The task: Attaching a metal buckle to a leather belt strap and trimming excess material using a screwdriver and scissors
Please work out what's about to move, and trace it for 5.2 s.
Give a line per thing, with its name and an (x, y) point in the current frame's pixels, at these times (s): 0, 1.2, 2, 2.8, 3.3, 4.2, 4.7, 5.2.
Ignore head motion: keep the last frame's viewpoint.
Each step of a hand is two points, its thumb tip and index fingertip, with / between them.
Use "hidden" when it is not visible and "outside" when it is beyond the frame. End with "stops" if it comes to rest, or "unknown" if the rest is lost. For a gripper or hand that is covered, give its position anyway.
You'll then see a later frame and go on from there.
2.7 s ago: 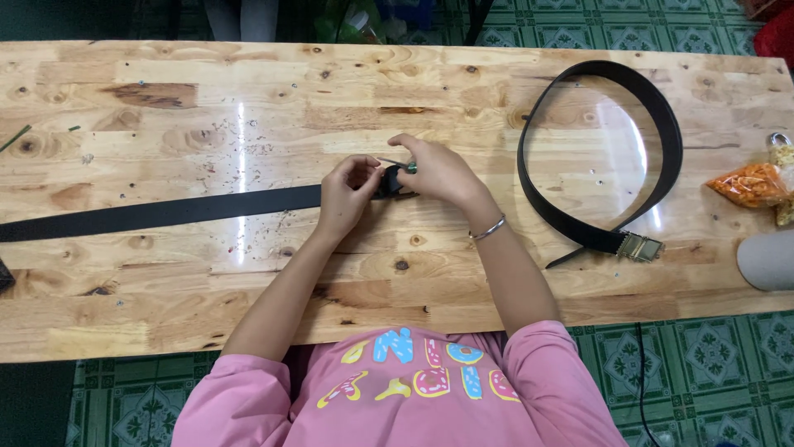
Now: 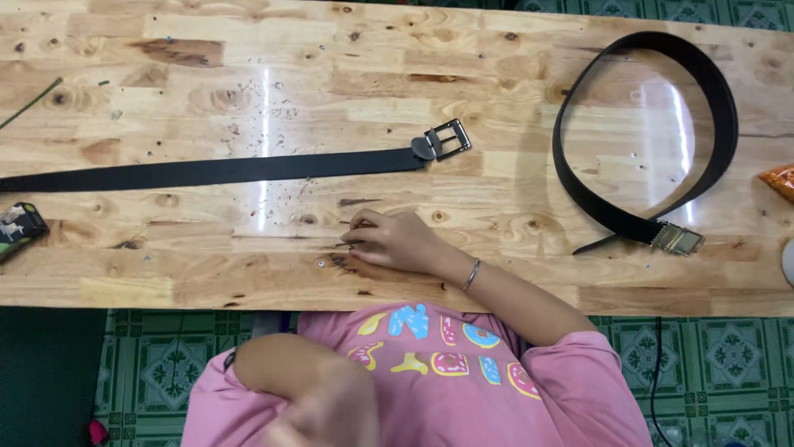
small green-handled screwdriver: (352, 242) (383, 224) (440, 152) (439, 159) stops
left hand: (271, 365)/(262, 364) (349, 120)/(355, 116) (416, 158)/(416, 144) (405, 150)/(409, 142) (414, 158)/(411, 151) (405, 159)/(406, 151) (418, 152)/(417, 147) (415, 151)/(416, 147)
right hand: (353, 251)/(347, 239) (364, 233)/(362, 230) (426, 155)/(421, 147) stops

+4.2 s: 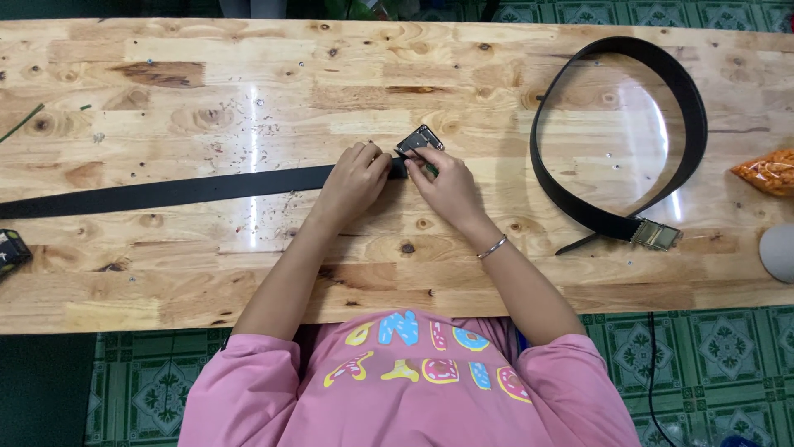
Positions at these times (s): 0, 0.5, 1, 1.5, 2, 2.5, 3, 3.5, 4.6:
black leather belt strap: (205, 187) (207, 189) (208, 189) (208, 190) (207, 190) (204, 190) (196, 192) (191, 194) (187, 196)
metal pin buckle: (419, 143) (417, 138) (416, 138) (416, 140) (415, 140) (423, 137) (417, 144) (409, 147) (405, 149)
left hand: (388, 168)/(388, 160) (400, 161)/(398, 156) (396, 160)/(397, 156) (399, 162)/(403, 156) (397, 163)/(399, 158) (398, 182)/(385, 156) (392, 154)/(396, 140) (391, 161)/(396, 147) (397, 171)/(392, 160)
right hand: (409, 164)/(406, 154) (412, 161)/(407, 153) (408, 166)/(408, 155) (408, 167)/(405, 157) (408, 167)/(407, 162) (417, 162)/(418, 162) (407, 176)/(414, 177) (396, 176)/(405, 179) (396, 181)/(418, 160)

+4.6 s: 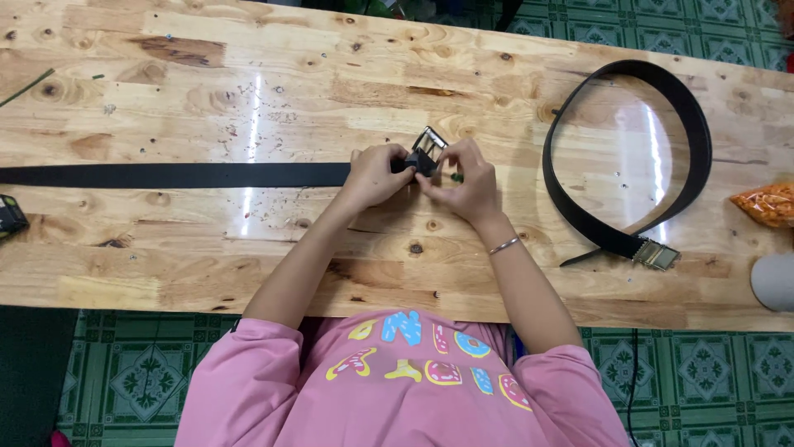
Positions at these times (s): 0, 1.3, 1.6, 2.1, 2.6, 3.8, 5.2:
metal pin buckle: (428, 148) (435, 160) (439, 171) (434, 178) (440, 172) (430, 169) (426, 174)
small green-handled screwdriver: (452, 176) (445, 153) (451, 165) (448, 154) (457, 161) (439, 161) (430, 164)
left hand: (415, 169)/(409, 158) (419, 172)/(419, 159) (417, 171)/(423, 153) (406, 169)/(416, 154) (410, 166)/(418, 145) (410, 176)/(418, 151) (385, 139)/(383, 135)
right hand: (416, 179)/(440, 159) (440, 152)/(428, 144) (429, 174)/(426, 148) (424, 169)/(429, 159) (433, 179)/(437, 154) (418, 177)/(419, 156) (414, 174)/(417, 166)

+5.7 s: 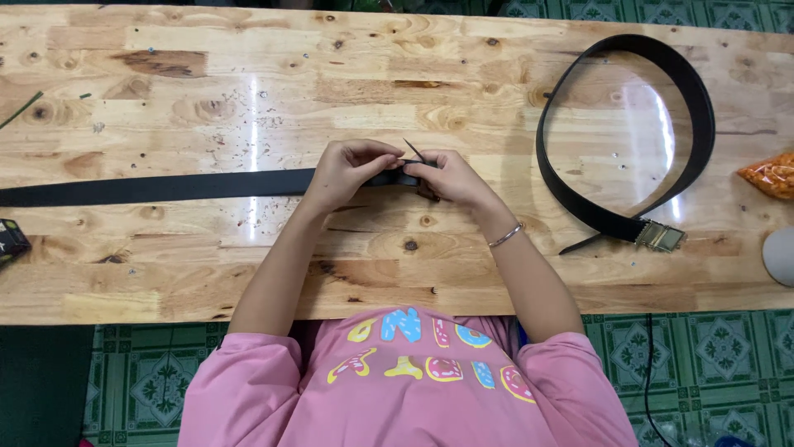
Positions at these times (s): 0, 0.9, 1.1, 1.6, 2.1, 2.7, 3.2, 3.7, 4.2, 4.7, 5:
black leather belt strap: (205, 185) (216, 185) (217, 185) (214, 186) (225, 183) (219, 184) (216, 186) (212, 187) stops
small green-handled screwdriver: (422, 156) (424, 157) (423, 158) (423, 158) (424, 158) (424, 158) (423, 158) (420, 161) (436, 145) (438, 139) (430, 158)
left hand: (394, 159)/(401, 150) (394, 173)/(403, 152) (395, 171)/(406, 147) (400, 172)/(407, 165) (397, 175)/(402, 148) (395, 184)/(394, 144) (397, 191)/(376, 124) (391, 169)/(391, 170) (394, 179)/(391, 178) stops
right hand: (403, 170)/(403, 173) (404, 170)/(405, 173) (404, 169)/(405, 172) (406, 169)/(405, 172) (405, 170)/(409, 173) (403, 171)/(408, 175) (395, 175)/(401, 171) (397, 179)/(402, 175) (425, 155)/(411, 146) (428, 148)/(435, 133) (425, 158)/(421, 141)

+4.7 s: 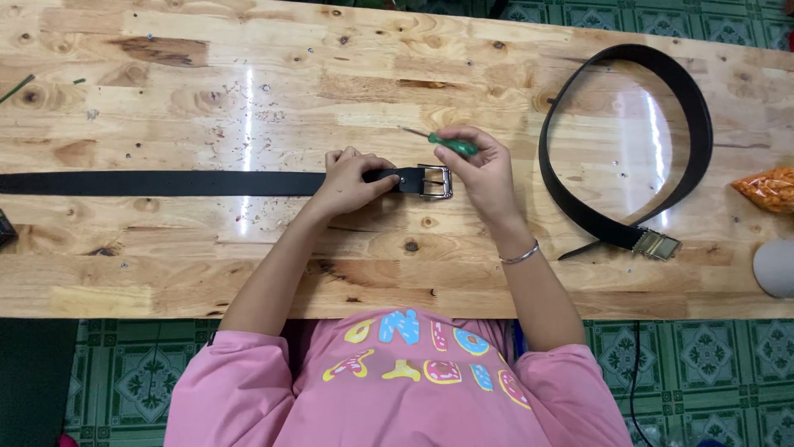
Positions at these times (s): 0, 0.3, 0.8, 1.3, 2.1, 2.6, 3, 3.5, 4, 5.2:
metal pin buckle: (433, 181) (430, 184) (428, 183) (427, 183) (416, 187) hidden hidden hidden hidden (426, 185)
small green-handled screwdriver: (444, 142) (436, 160) (432, 170) (432, 172) (423, 169) (418, 168) (424, 167) hidden hidden (416, 157)
right hand: (434, 150)/(442, 136) (431, 160)/(428, 143) (424, 166)/(418, 149) (417, 168)/(415, 156) (411, 179)/(405, 163) (413, 180)/(412, 171) (414, 181)/(411, 173) (410, 184)/(405, 173) (414, 177)/(411, 165) (423, 159)/(417, 127)

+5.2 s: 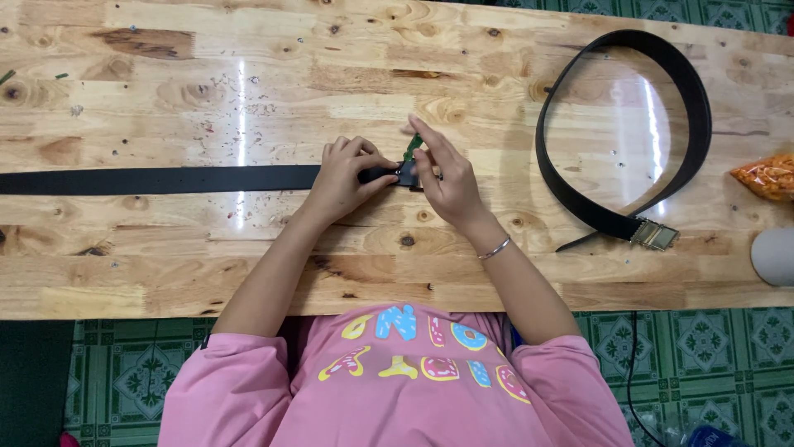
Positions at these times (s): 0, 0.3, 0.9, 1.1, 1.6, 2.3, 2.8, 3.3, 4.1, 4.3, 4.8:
small green-handled screwdriver: (411, 149) (417, 147) (416, 149) (425, 157) (421, 154) (410, 163) (413, 157) stops
right hand: (418, 150)/(412, 118) (419, 149)/(416, 121) (424, 149)/(422, 115) (412, 155)/(422, 138) (416, 154)/(420, 130) (405, 169)/(402, 150) (413, 161)/(411, 138) (417, 158)/(415, 141) (416, 161)/(411, 133) (413, 158)/(413, 134) (408, 161)/(410, 142)

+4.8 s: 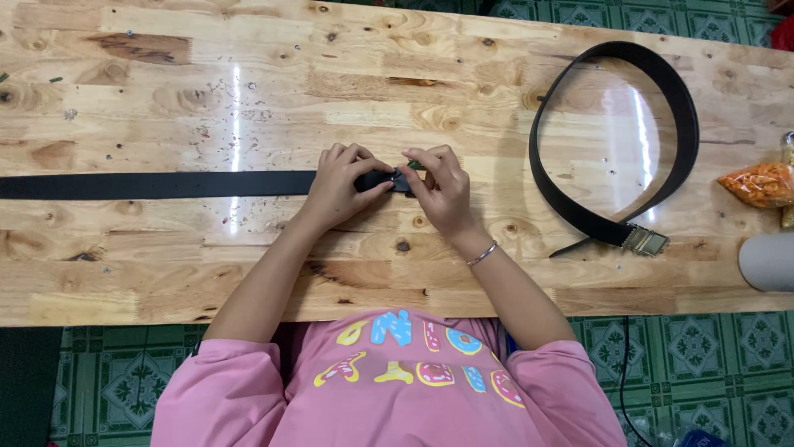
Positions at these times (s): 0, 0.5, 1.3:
right hand: (405, 166)/(407, 148) (407, 164)/(413, 138) (413, 162)/(417, 130)

